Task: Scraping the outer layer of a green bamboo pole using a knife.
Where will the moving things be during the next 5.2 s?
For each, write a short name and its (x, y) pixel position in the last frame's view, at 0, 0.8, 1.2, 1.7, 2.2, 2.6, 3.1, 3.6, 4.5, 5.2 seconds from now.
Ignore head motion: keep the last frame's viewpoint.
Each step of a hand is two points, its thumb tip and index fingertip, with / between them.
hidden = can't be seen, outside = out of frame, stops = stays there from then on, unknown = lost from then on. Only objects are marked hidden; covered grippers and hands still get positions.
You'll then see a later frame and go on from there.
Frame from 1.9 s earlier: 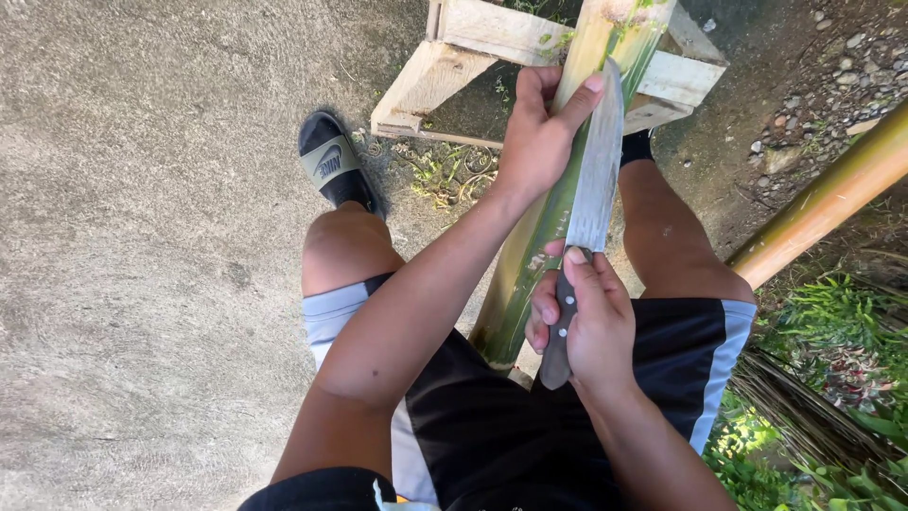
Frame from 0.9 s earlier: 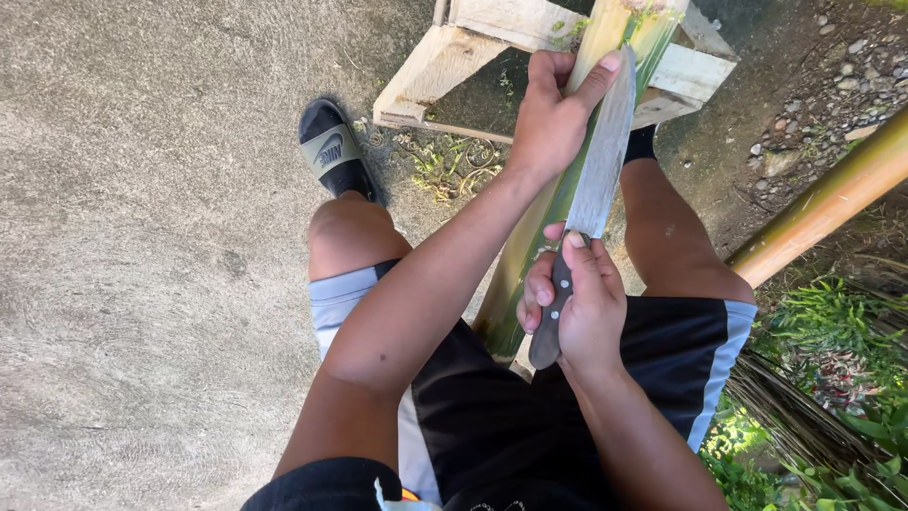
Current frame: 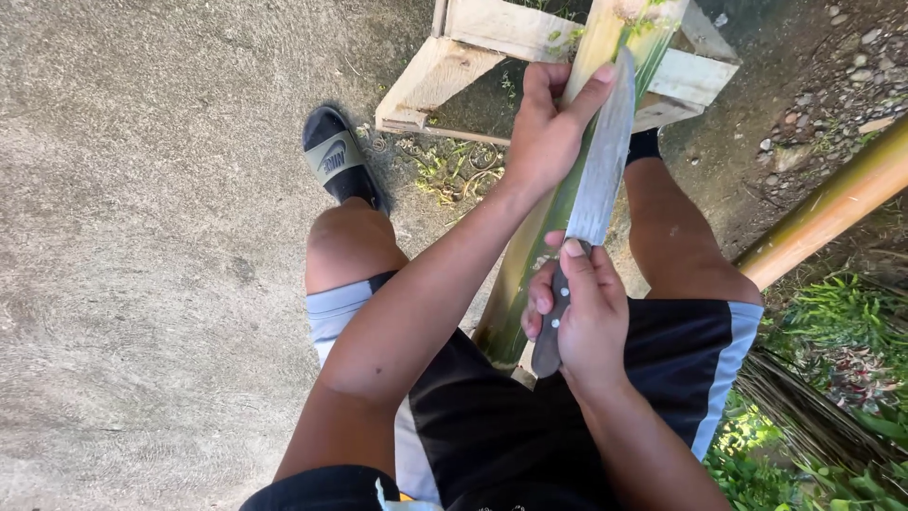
right hand: (575, 246)/(550, 240) (578, 246)/(550, 244) (578, 250)/(549, 247) (572, 246)/(546, 242) (583, 240)/(553, 235) (578, 253)/(549, 248) (583, 249)/(556, 244) (577, 244)/(552, 239) (589, 231)/(561, 227) (578, 233)/(554, 228)

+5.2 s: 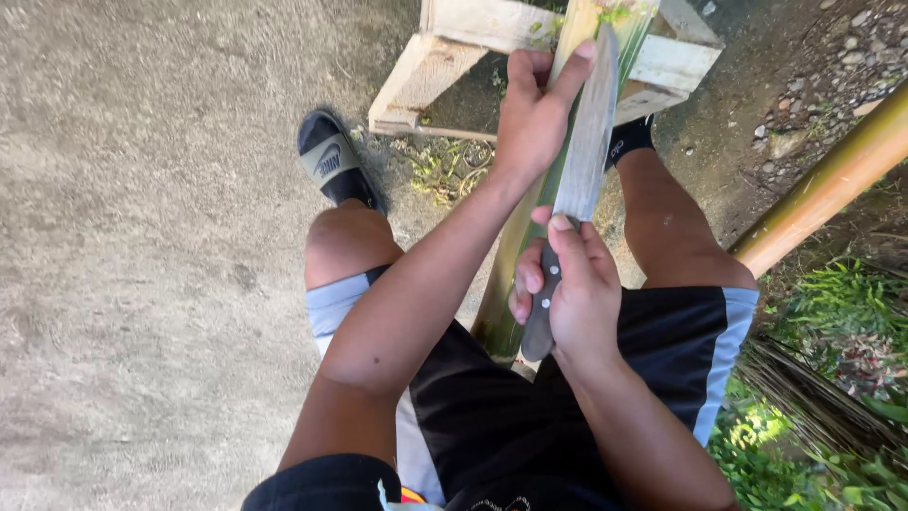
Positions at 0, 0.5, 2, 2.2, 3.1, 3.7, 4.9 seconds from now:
kitchen knife with dark wooden handle: (577, 194) (580, 206) (634, 192) (674, 171) (624, 216) (614, 210) (604, 204)
left hand: (586, 48)/(558, 64) (591, 56)/(558, 60) (599, 47)/(547, 67) (571, 39)/(552, 69) (587, 69)/(560, 58) (584, 56)/(555, 65) (585, 49)/(554, 57)
right hand: (562, 221)/(539, 217) (565, 229)/(541, 224) (633, 220)/(601, 227) (670, 220)/(633, 217) (624, 242)/(591, 248) (611, 233)/(580, 243) (603, 227)/(569, 232)

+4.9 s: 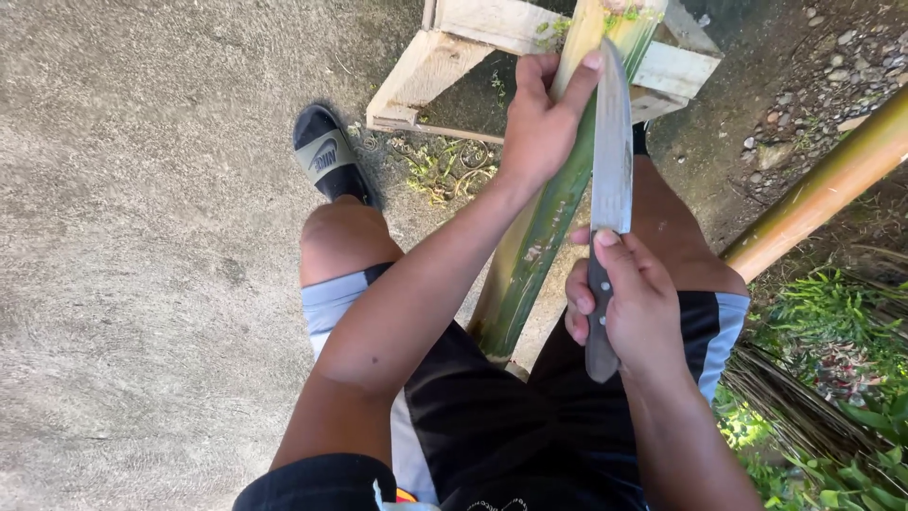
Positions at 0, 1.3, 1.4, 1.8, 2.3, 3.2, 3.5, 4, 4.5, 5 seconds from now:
kitchen knife with dark wooden handle: (611, 210) (604, 198) (605, 200) (603, 214) (604, 196) (614, 196) (619, 186) (624, 203) (612, 182) (621, 203)
left hand: (594, 58)/(560, 65) (594, 57)/(564, 68) (593, 51)/(565, 66) (598, 56)/(563, 63) (598, 54)/(564, 64) (604, 48)/(562, 60) (606, 37)/(562, 61) (600, 58)/(562, 64) (602, 38)/(569, 58) (608, 39)/(564, 57)
right hand: (610, 233)/(575, 237) (598, 220)/(567, 227) (601, 225)/(567, 228) (595, 236)/(565, 237) (597, 220)/(564, 226) (608, 220)/(576, 224) (605, 215)/(583, 219) (617, 230)/(589, 238) (598, 211)/(574, 214) (623, 222)/(587, 226)

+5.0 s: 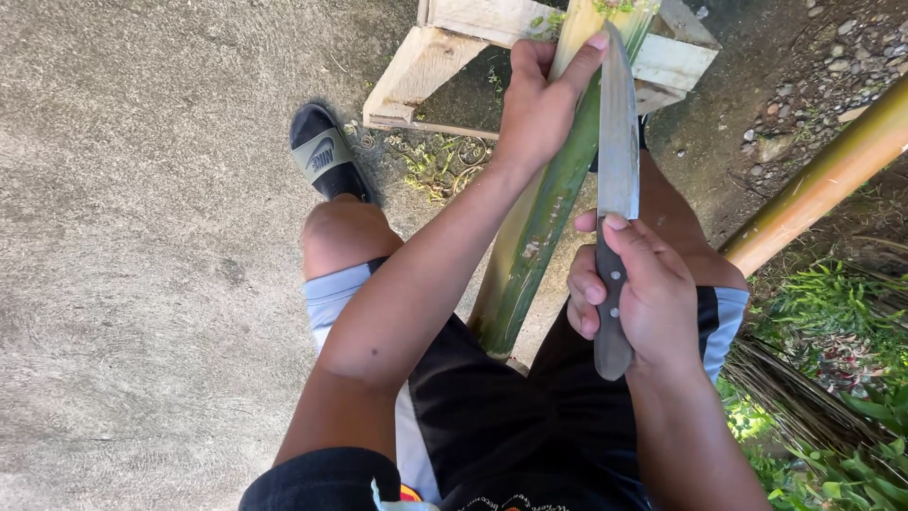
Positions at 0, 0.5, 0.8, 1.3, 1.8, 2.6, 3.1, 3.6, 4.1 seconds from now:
kitchen knife with dark wooden handle: (617, 199) (607, 190) (602, 186) (622, 194) (649, 193) (654, 195) (649, 199) (645, 179) (643, 194)
left hand: (602, 35)/(559, 54) (599, 35)/(559, 57) (601, 27)/(557, 55) (598, 34)/(552, 59) (610, 35)/(559, 63) (600, 55)/(560, 58) (611, 40)/(559, 66) (605, 42)/(557, 62) (591, 48)/(558, 56)
right hand: (619, 218)/(584, 222) (602, 209)/(571, 217) (590, 209)/(563, 217) (616, 222)/(586, 229) (655, 214)/(618, 226) (654, 224)/(623, 230) (655, 221)/(617, 231) (631, 213)/(618, 219) (652, 217)/(617, 229)

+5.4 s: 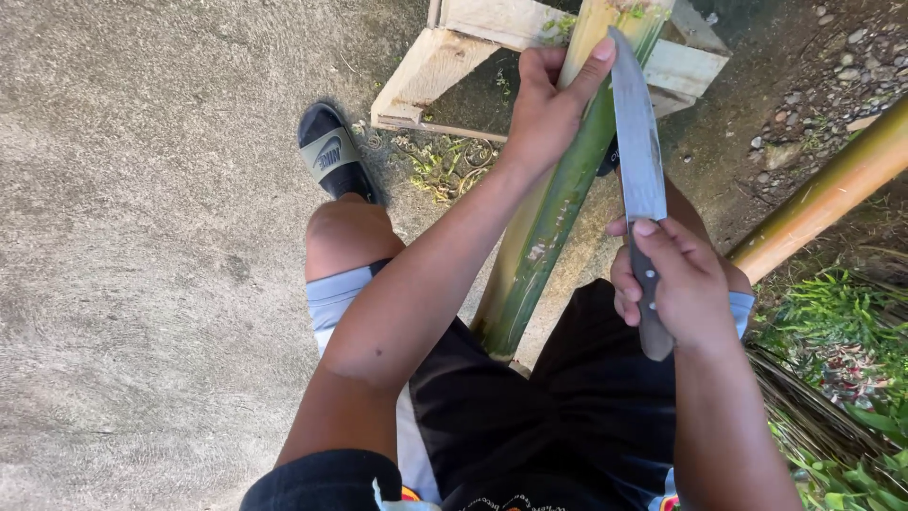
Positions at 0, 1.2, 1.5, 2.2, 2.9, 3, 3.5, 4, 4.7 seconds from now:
kitchen knife with dark wooden handle: (644, 194) (644, 199) (653, 204) (642, 182) (652, 194) (652, 194) (633, 187) (615, 189) (611, 173)
left hand: (608, 46)/(568, 63) (615, 42)/(566, 59) (615, 41)/(568, 60) (617, 45)/(566, 66) (607, 50)/(567, 65) (607, 43)/(566, 64) (581, 52)/(570, 68) (581, 50)/(569, 67) (582, 43)/(566, 67)
right hand: (645, 223)/(612, 232) (633, 229)/(611, 236) (655, 228)/(617, 238) (624, 219)/(615, 226) (653, 220)/(623, 229) (654, 220)/(625, 230) (625, 220)/(606, 226) (610, 213)/(584, 220) (601, 201)/(580, 209)

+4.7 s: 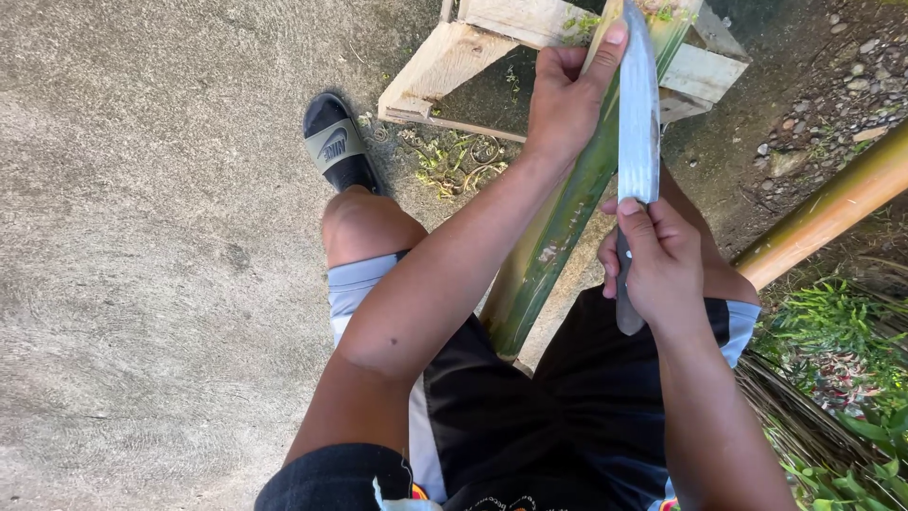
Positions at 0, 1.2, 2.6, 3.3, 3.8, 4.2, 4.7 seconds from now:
kitchen knife with dark wooden handle: (638, 172) (672, 199) (710, 179) (692, 183) (682, 188) (688, 179) (683, 188)
left hand: (614, 38)/(593, 63) (641, 41)/(588, 61) (676, 54)/(582, 60) (662, 63)/(582, 68) (662, 68)/(580, 64) (667, 59)/(585, 64) (655, 64)/(584, 61)
right hand: (626, 201)/(604, 208) (670, 222)/(635, 234) (703, 221)/(673, 225) (705, 216)/(669, 227) (694, 222)/(657, 233) stops

